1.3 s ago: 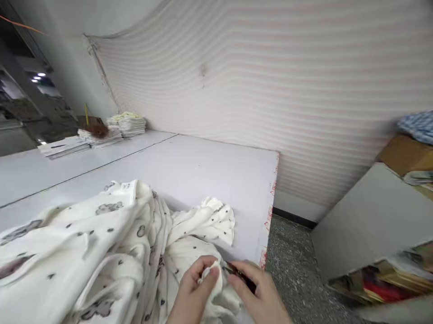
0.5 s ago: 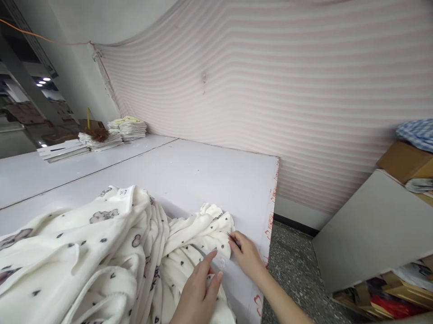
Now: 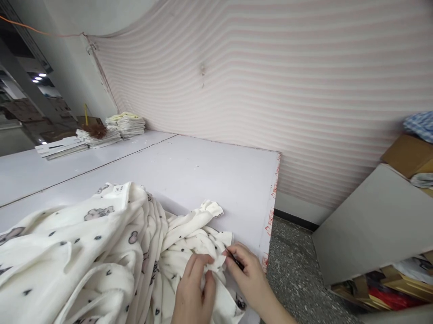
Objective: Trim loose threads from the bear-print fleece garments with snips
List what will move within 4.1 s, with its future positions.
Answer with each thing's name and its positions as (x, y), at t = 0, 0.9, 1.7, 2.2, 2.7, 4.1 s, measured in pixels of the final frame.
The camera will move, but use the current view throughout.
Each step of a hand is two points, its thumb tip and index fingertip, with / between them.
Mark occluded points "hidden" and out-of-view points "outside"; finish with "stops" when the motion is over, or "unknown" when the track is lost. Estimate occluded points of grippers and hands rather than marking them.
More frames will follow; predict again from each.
black thread snips: (235, 260) (227, 262) (231, 249) (228, 264) (238, 270) (230, 267)
left hand: (206, 271)/(213, 265) (210, 267)/(211, 262) (211, 269)/(213, 272) (209, 262)/(209, 254) (198, 274)/(204, 278) (204, 260)/(206, 262)
right hand: (227, 256)/(224, 257) (215, 257)/(211, 259) (221, 244)/(218, 246) (216, 261)/(213, 264) (225, 270)/(220, 262) (215, 268)/(212, 256)

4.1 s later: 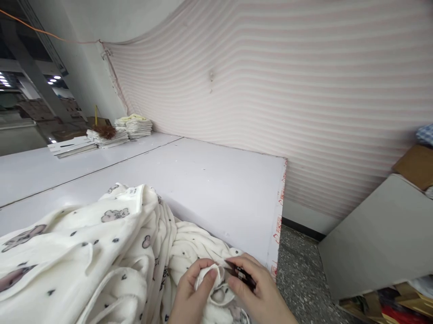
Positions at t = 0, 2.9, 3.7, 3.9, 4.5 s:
black thread snips: (242, 274) outside outside outside outside
white bear-print fleece garment: (118, 250) (160, 263) hidden hidden hidden
right hand: (227, 275)/(223, 263) outside/(173, 323) outside outside outside

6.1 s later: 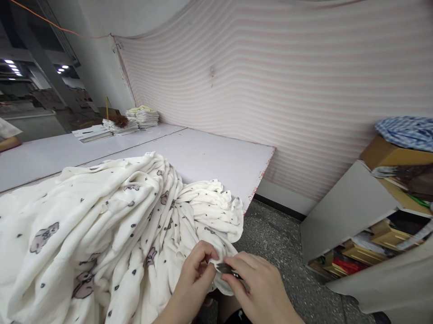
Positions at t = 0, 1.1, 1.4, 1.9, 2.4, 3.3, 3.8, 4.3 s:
black thread snips: (229, 270) (230, 266) (238, 268) (228, 250) (233, 257) (231, 252) (217, 219) (241, 176)
white bear-print fleece garment: (123, 232) (121, 234) (121, 232) (123, 230) (123, 229) (124, 233) (102, 254) (75, 323)
left hand: (213, 265)/(217, 264) (214, 258)/(213, 258) (213, 248)/(213, 246) (214, 252)/(214, 262) (214, 249)/(215, 252) (221, 255)/(225, 252) (138, 264)/(140, 258) (140, 261)/(151, 243)
right hand: (228, 273)/(223, 266) (229, 267)/(222, 269) (224, 268)/(221, 263) (216, 253)/(218, 258) (224, 256)/(220, 247) (222, 251)/(221, 245) (217, 214)/(219, 213) (233, 172)/(233, 172)

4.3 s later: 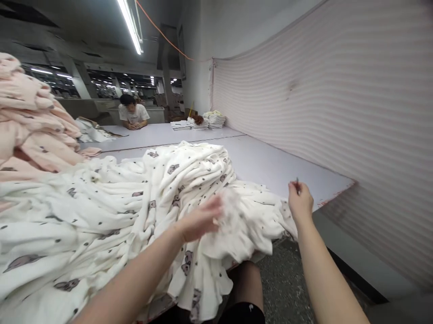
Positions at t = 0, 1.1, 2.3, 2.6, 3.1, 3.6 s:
black thread snips: (298, 186) (277, 218) (189, 172) hidden hidden hidden
white bear-print fleece garment: (183, 212) (161, 221) (172, 192) (194, 186) (208, 182) (218, 163)
left hand: (216, 200)/(219, 198) (199, 284)/(207, 254) (153, 175)/(156, 171) (184, 165)/(182, 155) unknown
right hand: (290, 180)/(289, 180) (269, 208)/(264, 211) (193, 176)/(187, 171) (219, 210)/(211, 200) (222, 199)/(220, 195) (241, 159)/(245, 162)

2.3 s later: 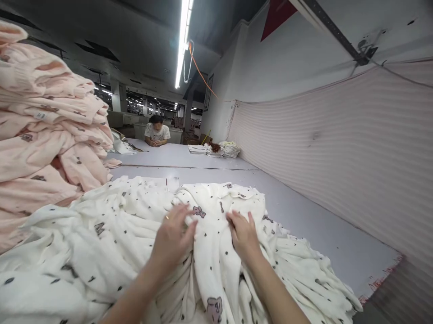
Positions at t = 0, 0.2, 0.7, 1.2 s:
white bear-print fleece garment: (213, 248) (229, 235) (237, 228) (255, 210)
left hand: (196, 221)/(196, 214) (222, 208)/(219, 194) unknown
right hand: (235, 226)/(226, 216) (255, 276)/(245, 258) (259, 260)/(256, 252) (280, 209)/(284, 214)

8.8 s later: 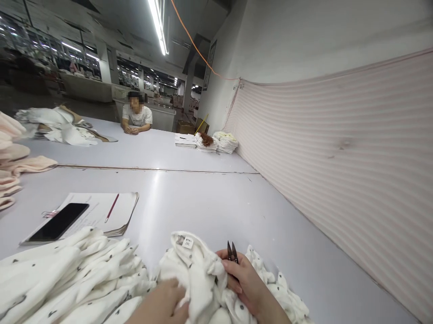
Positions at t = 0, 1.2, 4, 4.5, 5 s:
black thread snips: (233, 255) (211, 271) (259, 281) (238, 275) (218, 269)
white bear-print fleece garment: (196, 279) (190, 278) (220, 293) (199, 296) (208, 297)
right hand: (221, 259)/(216, 260) (221, 272)/(215, 261) (250, 285)/(247, 283) (178, 266)/(179, 254) (217, 273)/(211, 269)

